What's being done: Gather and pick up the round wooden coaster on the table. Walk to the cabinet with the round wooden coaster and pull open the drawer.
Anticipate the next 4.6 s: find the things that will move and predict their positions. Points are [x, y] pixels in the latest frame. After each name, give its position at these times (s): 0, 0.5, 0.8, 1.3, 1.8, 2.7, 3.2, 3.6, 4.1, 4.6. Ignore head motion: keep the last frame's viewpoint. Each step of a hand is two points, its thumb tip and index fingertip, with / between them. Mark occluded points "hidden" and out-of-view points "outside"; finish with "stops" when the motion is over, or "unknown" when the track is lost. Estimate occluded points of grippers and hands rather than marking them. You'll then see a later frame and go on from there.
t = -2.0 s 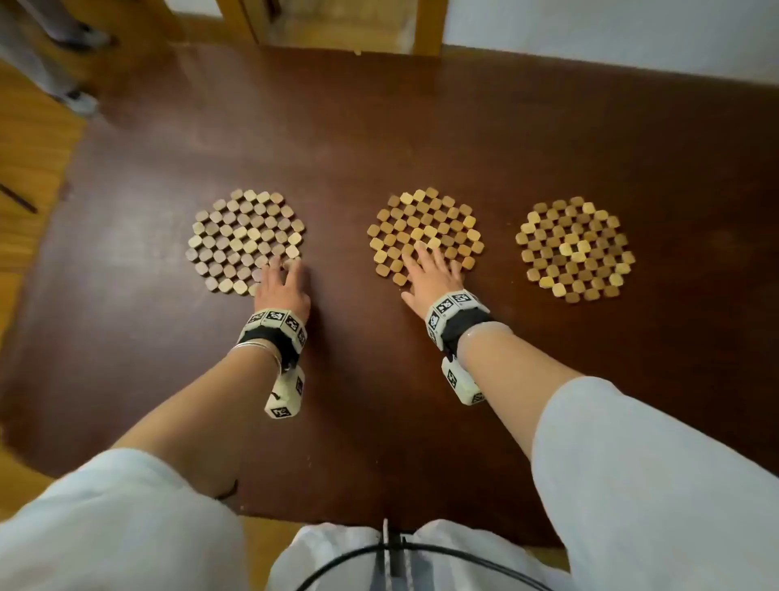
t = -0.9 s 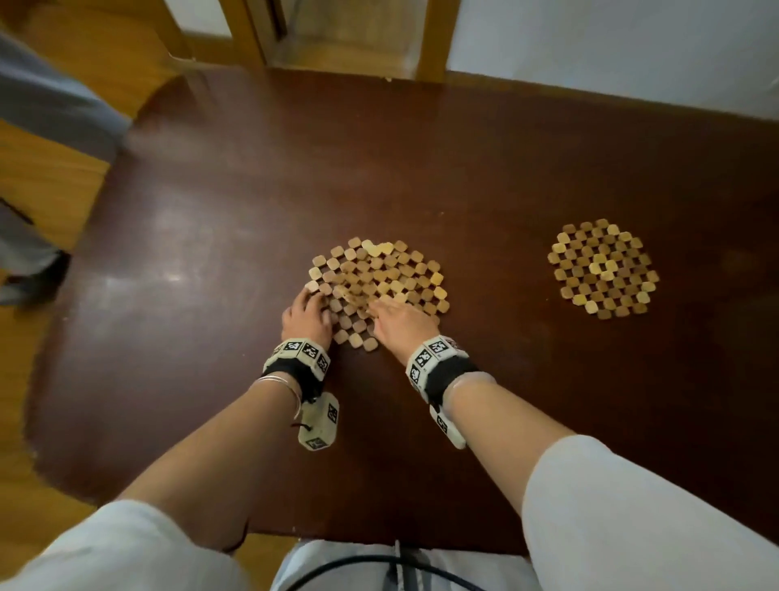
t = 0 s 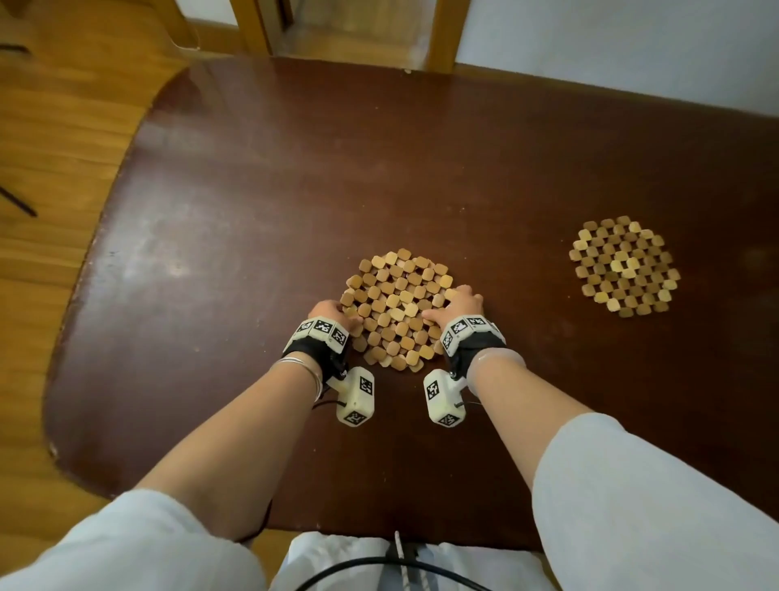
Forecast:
round wooden coaster: [396, 307] [450, 324] [557, 306] [632, 260] [621, 271] [693, 370] outside outside outside outside
left hand: [360, 319]/[341, 312] [411, 310]/[393, 299] [522, 292]/[498, 276] [598, 255]/[570, 248] [595, 274]/[556, 258] [676, 357]/[632, 346] outside outside outside outside
right hand: [423, 313]/[457, 295] [487, 328]/[507, 316] [596, 314]/[618, 307] [671, 262]/[685, 252] [655, 280]/[674, 273] [741, 389]/[757, 376] outside outside outside outside

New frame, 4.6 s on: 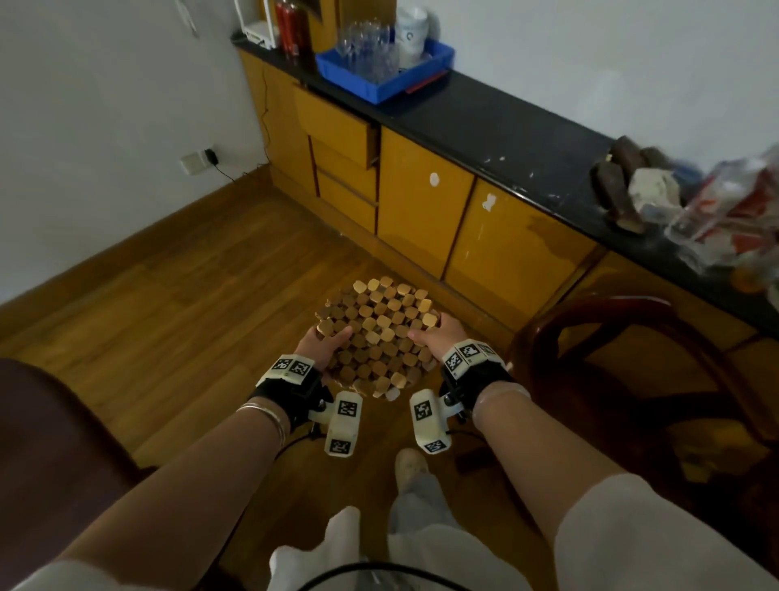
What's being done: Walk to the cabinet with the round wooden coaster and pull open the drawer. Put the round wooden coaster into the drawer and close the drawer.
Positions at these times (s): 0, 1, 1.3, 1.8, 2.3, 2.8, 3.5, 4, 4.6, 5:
round wooden coaster: [379, 335] [292, 96] [284, 66] [284, 38] [274, 32] [256, 30] [225, 31] [244, 31] [292, 64] [311, 88]
yellow wooden drawer: [336, 126] [336, 126] [336, 126] [336, 126] [336, 126] [330, 133] [314, 132] [304, 118] stops
left hand: [357, 324]/[339, 324] [286, 131]/[276, 146] [281, 104]/[273, 116] [282, 82]/[276, 94] [281, 79]/[280, 91] [267, 80]/[269, 88] [241, 77]/[246, 85] [260, 68]/[266, 82] [305, 108]/[303, 116] [317, 126]/[317, 134]
right hand: [408, 330]/[439, 313] [323, 133]/[346, 134] [315, 105]/[336, 109] [311, 90]/[331, 95] [319, 98]/[328, 100] [317, 104]/[327, 106] [284, 124]/[292, 132] [297, 90]/[295, 116] [326, 122]/[331, 134] [336, 143]/[349, 157]

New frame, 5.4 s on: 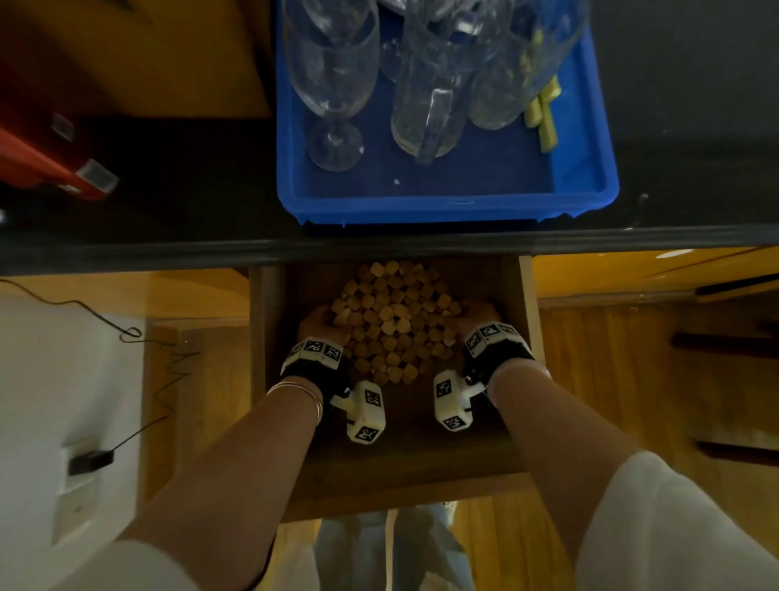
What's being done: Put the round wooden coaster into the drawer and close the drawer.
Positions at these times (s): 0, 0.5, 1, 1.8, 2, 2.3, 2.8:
round wooden coaster: [394, 320] [428, 388] outside outside outside outside hidden
yellow wooden drawer: [396, 390] [396, 390] [421, 422] [405, 388] [402, 367] [396, 323] [388, 281]
left hand: [353, 323]/[339, 308] [358, 358]/[336, 334] [320, 519]/[264, 485] [318, 450]/[206, 423] [304, 421]/[195, 390] [282, 334]/[212, 316] [282, 274]/[194, 263]
right hand: [436, 328]/[448, 314] [462, 336]/[474, 313] [564, 482]/[584, 429] [526, 432]/[562, 383] [521, 391]/[562, 354] [512, 324]/[573, 294] [496, 271]/[571, 245]

